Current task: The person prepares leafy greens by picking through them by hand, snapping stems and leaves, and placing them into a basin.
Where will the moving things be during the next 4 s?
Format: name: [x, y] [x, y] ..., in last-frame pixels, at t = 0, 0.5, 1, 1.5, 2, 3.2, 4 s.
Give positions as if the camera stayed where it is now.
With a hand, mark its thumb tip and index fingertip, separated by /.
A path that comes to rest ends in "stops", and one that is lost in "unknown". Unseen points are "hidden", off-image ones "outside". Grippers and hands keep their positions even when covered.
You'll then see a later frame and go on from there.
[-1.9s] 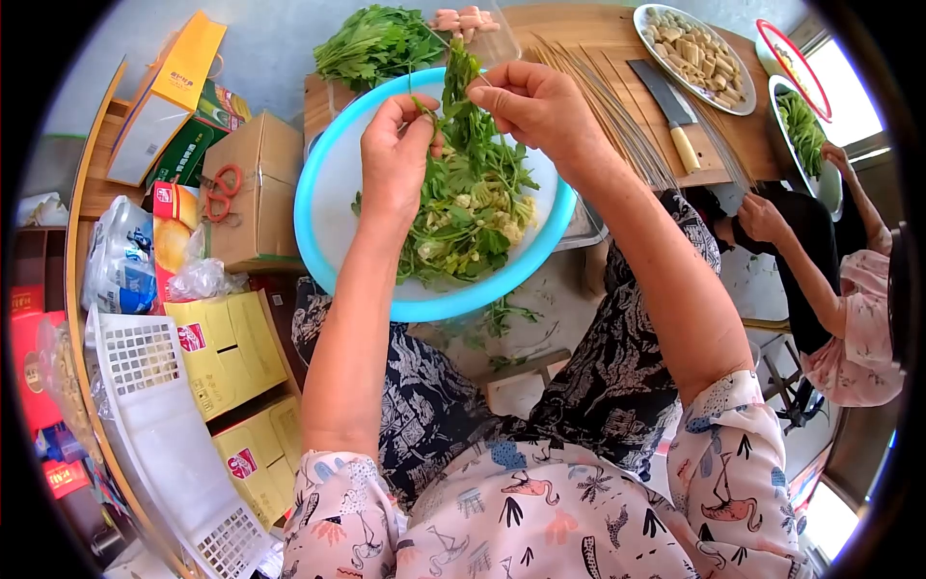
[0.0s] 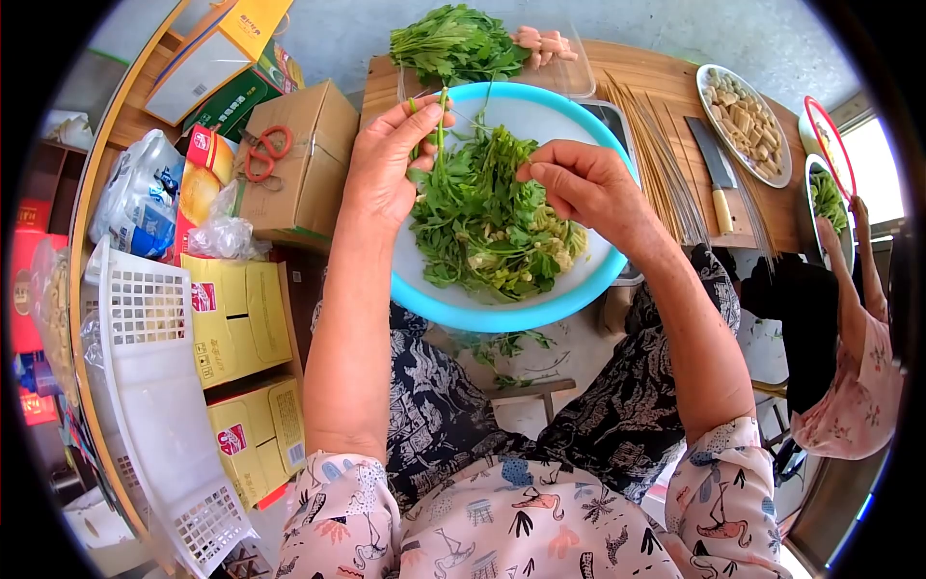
leafy green stems: hidden [438, 131] [437, 132] [435, 138] [473, 148] [438, 138] [441, 144]

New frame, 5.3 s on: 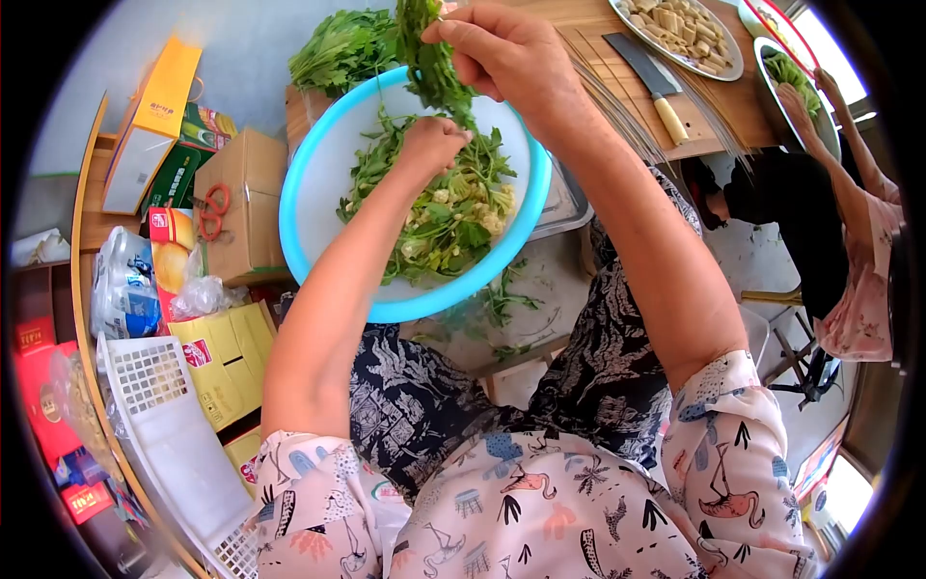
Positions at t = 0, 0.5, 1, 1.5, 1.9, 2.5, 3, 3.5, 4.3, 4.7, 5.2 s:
bunch of leafy greens on a thin skewer: [431, 61] [447, 53] [426, 61] [373, 137] [368, 148] [366, 150] [367, 151] [366, 152] [363, 157] [358, 156] [397, 129]
leafy green sprig: hidden [457, 149] [338, 157] [314, 149] [309, 153] [306, 156] [308, 158] [306, 161] [325, 176] [340, 160] hidden
left hand: [470, 138]/[456, 148] [467, 125]/[463, 131] [321, 132]/[336, 125] [304, 128]/[312, 120] [301, 129]/[312, 123] [297, 131]/[312, 128] [299, 132]/[312, 127] [298, 136]/[313, 132] [327, 146]/[339, 147] [328, 141]/[336, 130] [332, 142]/[343, 141]
right hand: [446, 19]/[433, 41] [461, 17]/[446, 35] [441, 46]/[427, 60] [403, 130]/[401, 143] [399, 145]/[403, 156] [396, 148]/[398, 159] [398, 148]/[400, 159] [396, 147]/[398, 158] [391, 152]/[394, 164] [386, 151]/[387, 167] [419, 72]/[412, 96]

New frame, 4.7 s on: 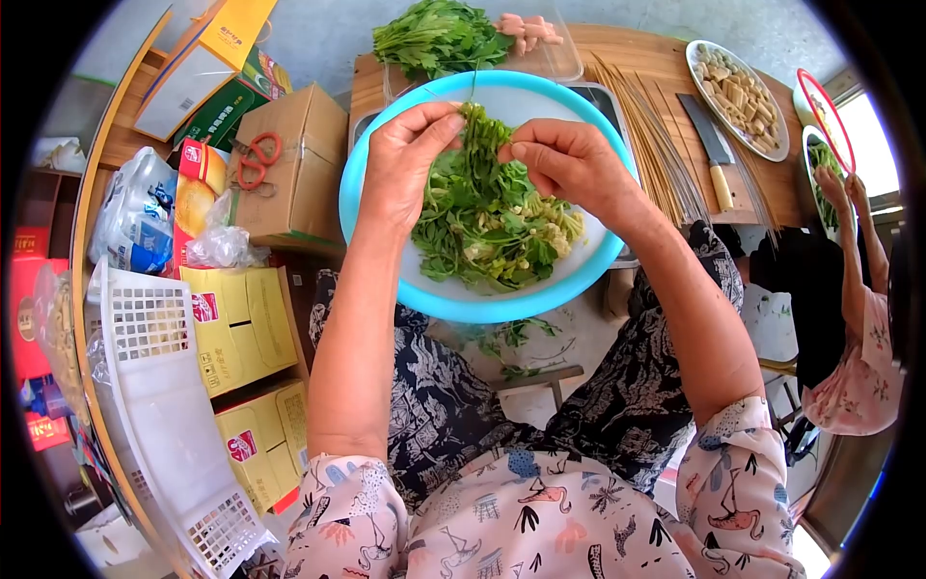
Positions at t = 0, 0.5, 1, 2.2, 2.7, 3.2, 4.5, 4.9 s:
bunch of leafy greens on a thin skewer: [483, 145] [535, 132] [550, 146] [548, 126] [545, 108] [485, 144] hidden [477, 152]
leafy green sprig: hidden hidden hidden hidden [450, 140] [415, 128] stops
left hand: [455, 119]/[462, 111] [452, 121]/[458, 124] [523, 241]/[529, 229] [504, 226]/[489, 219] [444, 125]/[446, 118] [406, 108]/[410, 101] stops
right hand: [517, 150]/[509, 165] [577, 89]/[559, 107] [589, 93]/[575, 109] [582, 94]/[571, 110] [572, 111]/[559, 121] [521, 150]/[515, 164] unknown

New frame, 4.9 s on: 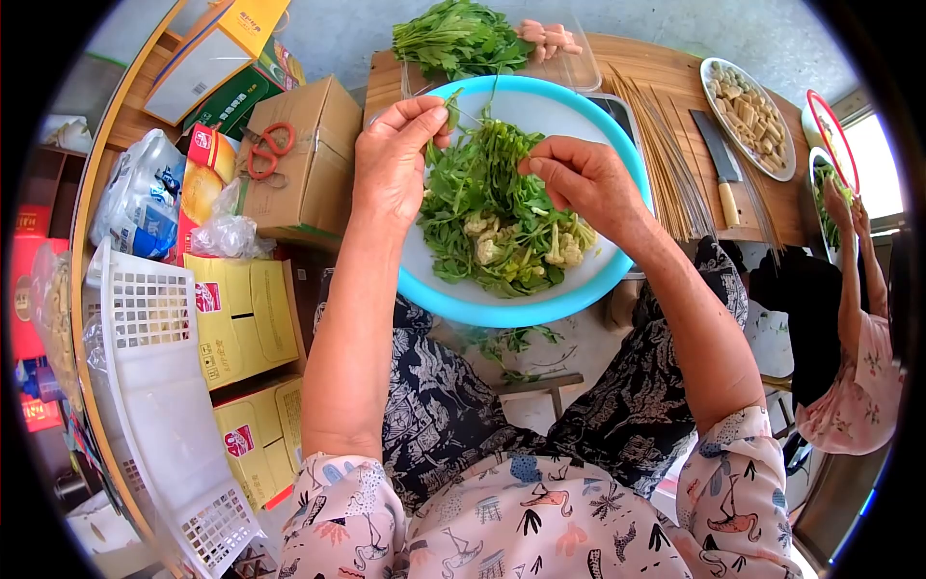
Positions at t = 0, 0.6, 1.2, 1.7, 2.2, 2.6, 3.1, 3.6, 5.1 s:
bunch of leafy greens on a thin skewer: [502, 156] [502, 156] [502, 158] [502, 158] [500, 157] [503, 153] [562, 122] [573, 128] [512, 150]
leafy green sprig: [441, 126] [441, 125] [445, 126] [446, 127] [448, 124] [474, 132] hidden hidden hidden
left hand: [438, 111]/[437, 104] [437, 108]/[436, 101] [447, 111]/[426, 83] [448, 113]/[428, 82] [449, 112]/[426, 82] [473, 121]/[453, 91] [521, 179]/[520, 183] [542, 230]/[539, 220] [443, 104]/[448, 101]
right hand: [537, 164]/[530, 176] [534, 163]/[529, 176] [536, 167]/[531, 179] [535, 167]/[531, 178] [532, 167]/[525, 178] [531, 159]/[523, 175] [600, 113]/[576, 120] [610, 110]/[595, 125] [546, 159]/[539, 173]

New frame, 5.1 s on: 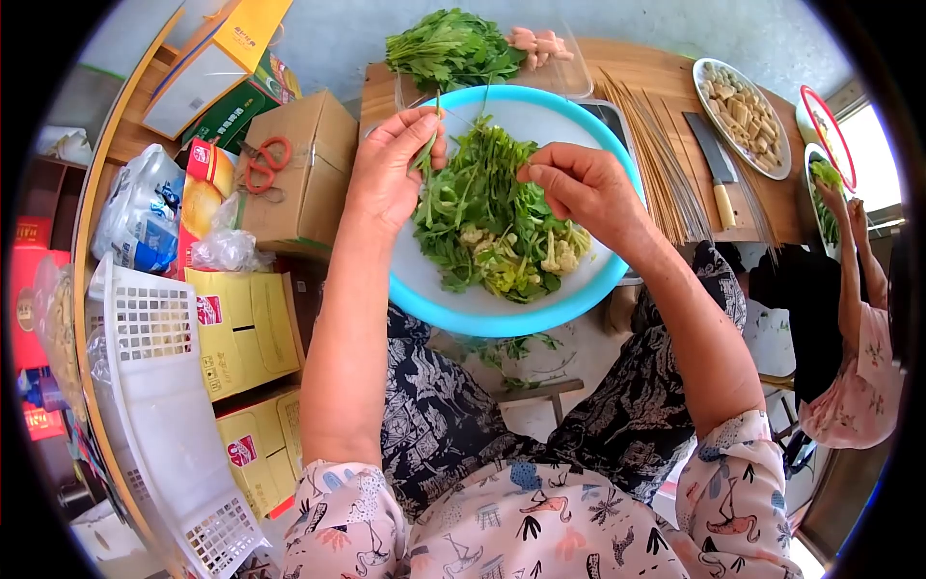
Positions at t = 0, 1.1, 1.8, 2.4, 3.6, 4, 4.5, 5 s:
bunch of leafy greens on a thin skewer: [501, 162] [500, 162] [500, 162] [495, 161] [568, 118] [566, 118] [562, 120] [555, 125]
leafy green sprig: [428, 143] [426, 143] [426, 146] [456, 151] hidden hidden hidden hidden
left hand: [432, 119]/[437, 115] [433, 119]/[439, 115] [435, 121]/[443, 119] [460, 135]/[464, 134] [456, 202]/[443, 199] [434, 161]/[431, 158] [477, 211]/[483, 194] [476, 213]/[478, 203]
right hand: [534, 171]/[527, 184] [531, 170]/[525, 185] [530, 174]/[526, 186] [531, 174]/[527, 186] [609, 120]/[588, 126] [603, 122]/[584, 127] [595, 126]/[579, 135] [589, 129]/[574, 138]

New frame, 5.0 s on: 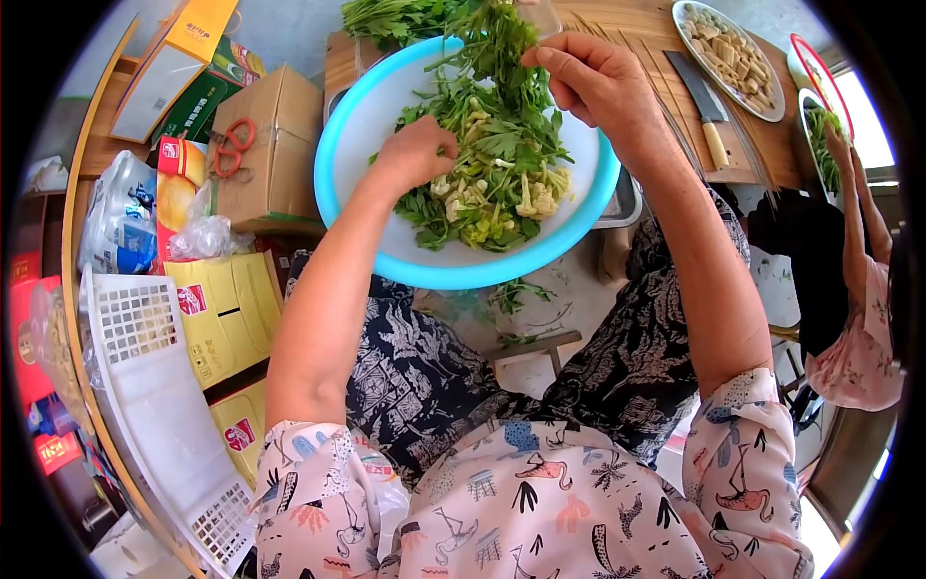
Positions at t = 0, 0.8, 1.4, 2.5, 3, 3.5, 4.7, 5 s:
bunch of leafy greens on a thin skewer: [503, 55] [496, 53] [449, 82] [440, 93] [440, 94] [440, 95] [442, 102] [441, 103]
leafy green sprig: [446, 149] [369, 110] [359, 79] [377, 79] [377, 80] hidden [363, 98] [364, 100]
left hand: [443, 163]/[446, 153] [367, 79]/[382, 67] [354, 58]/[363, 54] [370, 54]/[379, 50] [370, 58]/[381, 51] unknown
right hand: [542, 55]/[528, 66] [536, 56]/[524, 68] [494, 87]/[490, 103] [478, 100]/[477, 115] stops

